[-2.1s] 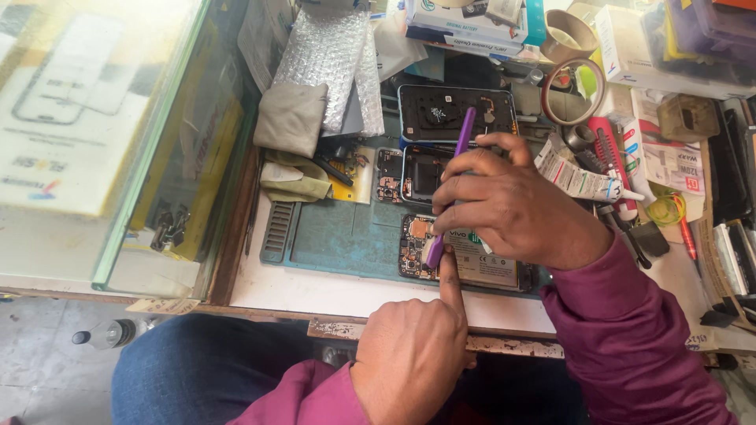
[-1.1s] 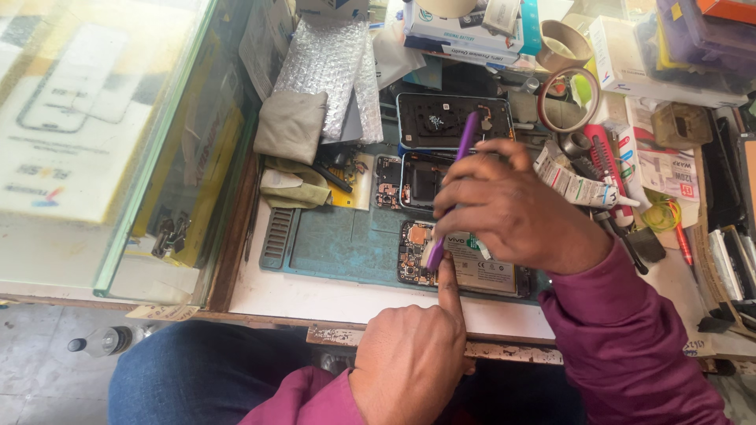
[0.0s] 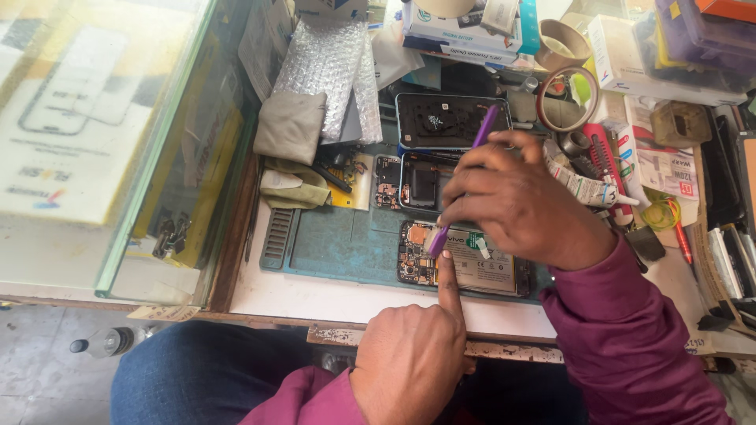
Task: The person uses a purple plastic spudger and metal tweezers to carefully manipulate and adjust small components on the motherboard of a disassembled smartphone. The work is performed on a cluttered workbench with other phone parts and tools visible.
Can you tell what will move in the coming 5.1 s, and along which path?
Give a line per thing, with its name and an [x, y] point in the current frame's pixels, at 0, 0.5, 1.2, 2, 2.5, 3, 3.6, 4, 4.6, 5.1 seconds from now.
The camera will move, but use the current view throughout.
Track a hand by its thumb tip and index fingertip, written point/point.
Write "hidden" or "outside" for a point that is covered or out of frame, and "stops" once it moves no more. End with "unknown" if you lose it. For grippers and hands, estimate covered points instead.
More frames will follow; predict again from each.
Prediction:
right hand: [475, 213]/[448, 222] [464, 223]/[443, 228] [471, 217]/[448, 221] [477, 216]/[449, 225] [469, 221]/[446, 227] [474, 223]/[445, 229] [464, 226]/[443, 228] [473, 218]/[450, 220] stops

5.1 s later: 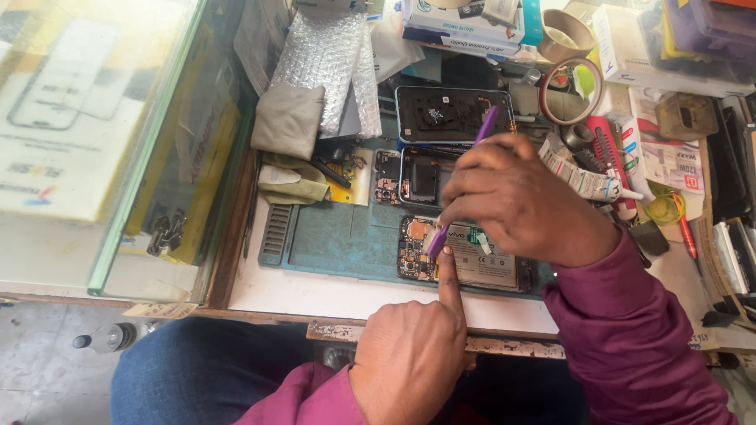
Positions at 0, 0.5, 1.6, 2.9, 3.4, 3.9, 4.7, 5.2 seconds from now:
purple toothbrush: [463, 182] [471, 174] [462, 181] [458, 183] [463, 178] [458, 182] [456, 186] [476, 164]
right hand: [472, 217]/[447, 221] [480, 205]/[454, 209] [471, 219]/[447, 224] [477, 221]/[446, 225] [473, 212]/[447, 220] [473, 213]/[446, 223] [472, 220]/[442, 229] [491, 189]/[457, 201]

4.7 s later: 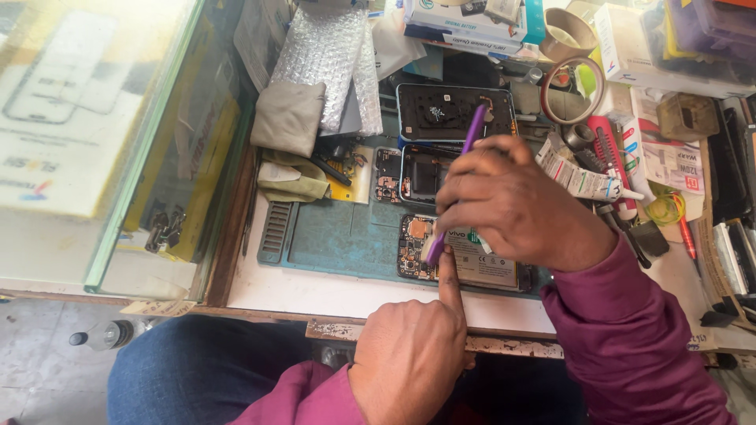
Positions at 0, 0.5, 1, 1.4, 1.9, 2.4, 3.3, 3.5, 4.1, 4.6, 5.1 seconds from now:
purple toothbrush: [456, 185] [476, 163] [498, 159] [499, 206] [466, 223] [459, 223] [472, 228] [461, 235] [462, 236] [471, 236] [474, 239]
left hand: [467, 359]/[431, 249] [468, 362]/[431, 250] [471, 370]/[447, 254] [471, 379]/[449, 259] [479, 370]/[454, 254] [481, 369]/[456, 257] [477, 371]/[454, 259] [478, 370]/[458, 260] [478, 371]/[458, 261] [475, 369]/[450, 259] [475, 370]/[446, 282]
right hand: [473, 219]/[442, 228] [491, 188]/[457, 200] [493, 168]/[469, 167] [459, 229]/[472, 214] [453, 236]/[461, 220] [465, 229]/[465, 213] [461, 249]/[467, 234] [452, 249]/[454, 238] [463, 244]/[455, 231] [453, 249]/[444, 235] [456, 249]/[432, 228]

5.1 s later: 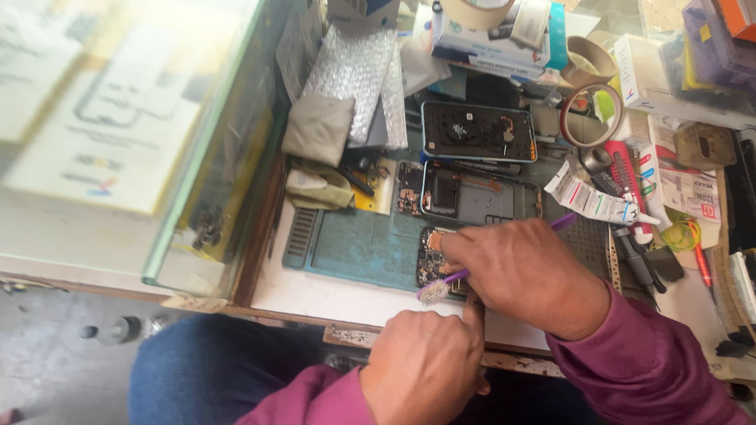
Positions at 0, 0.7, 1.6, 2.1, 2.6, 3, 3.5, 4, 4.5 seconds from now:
purple toothbrush: [499, 255] [575, 168] [617, 205] [586, 194] stops
left hand: [483, 387]/[457, 297] [457, 344]/[446, 269] [441, 350]/[430, 269] [447, 344]/[435, 258] [450, 340]/[440, 255] [420, 302]/[383, 274] [425, 305]/[389, 267] stops
right hand: [469, 265]/[446, 242] [519, 179]/[530, 159] [568, 183]/[591, 154] [518, 188]/[515, 180] [470, 249]/[464, 238] [472, 256]/[463, 245] [470, 256]/[463, 247] [463, 256]/[459, 244] [473, 259]/[466, 254]

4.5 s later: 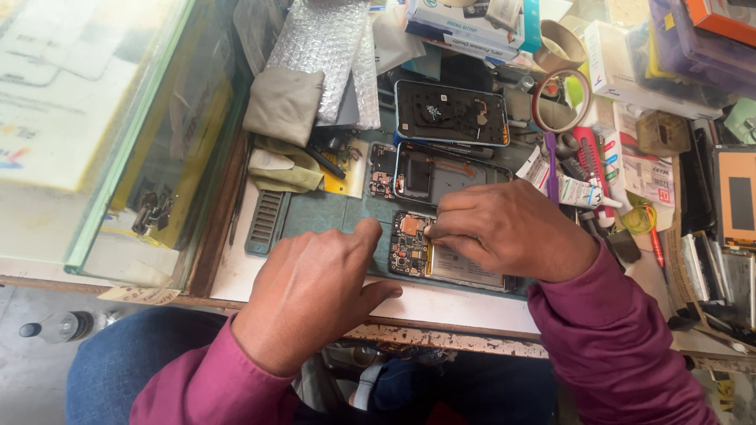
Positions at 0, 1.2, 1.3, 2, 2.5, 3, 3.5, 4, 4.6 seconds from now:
metal tweezers: hidden hidden hidden hidden [577, 252] [577, 252] [574, 262] [692, 233] [495, 134]
left hand: [397, 291]/[363, 248] [397, 285]/[359, 242] [395, 285]/[356, 244] [389, 284]/[349, 251] [385, 284]/[353, 246] [381, 286]/[350, 248] [392, 288]/[355, 258] [367, 263]/[327, 244] [372, 276]/[331, 260]
right hand: [446, 244]/[440, 238] [425, 229]/[440, 220] [431, 225]/[443, 216] [452, 208]/[458, 202] [554, 156]/[562, 158] [569, 202]/[569, 204] [562, 249]/[576, 243] [703, 230]/[692, 210] [467, 176]/[443, 177]

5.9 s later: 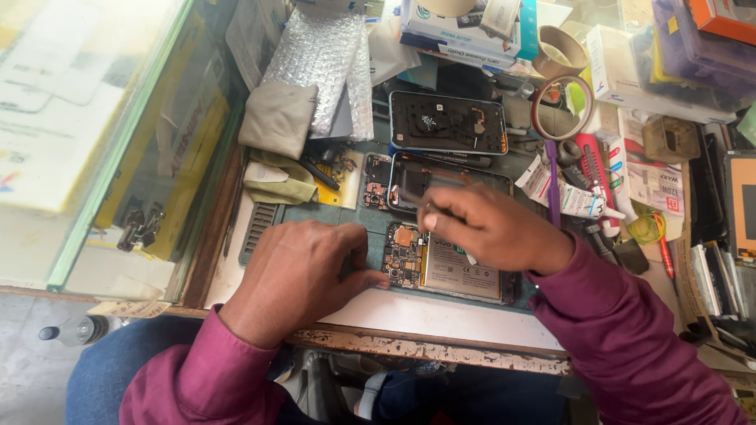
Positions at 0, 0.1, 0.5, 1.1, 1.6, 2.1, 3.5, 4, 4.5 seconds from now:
metal tweezers: [444, 213] [438, 218] [432, 225] [430, 229] [433, 228] [436, 225] [470, 167] [440, 206] [437, 208]
right hand: [428, 220]/[432, 224] [425, 228]/[431, 223] [421, 246]/[430, 234] [417, 246]/[430, 231] [418, 246]/[429, 237] [415, 239]/[425, 221] [445, 188]/[444, 176] [420, 240]/[415, 231] [414, 241]/[413, 234]

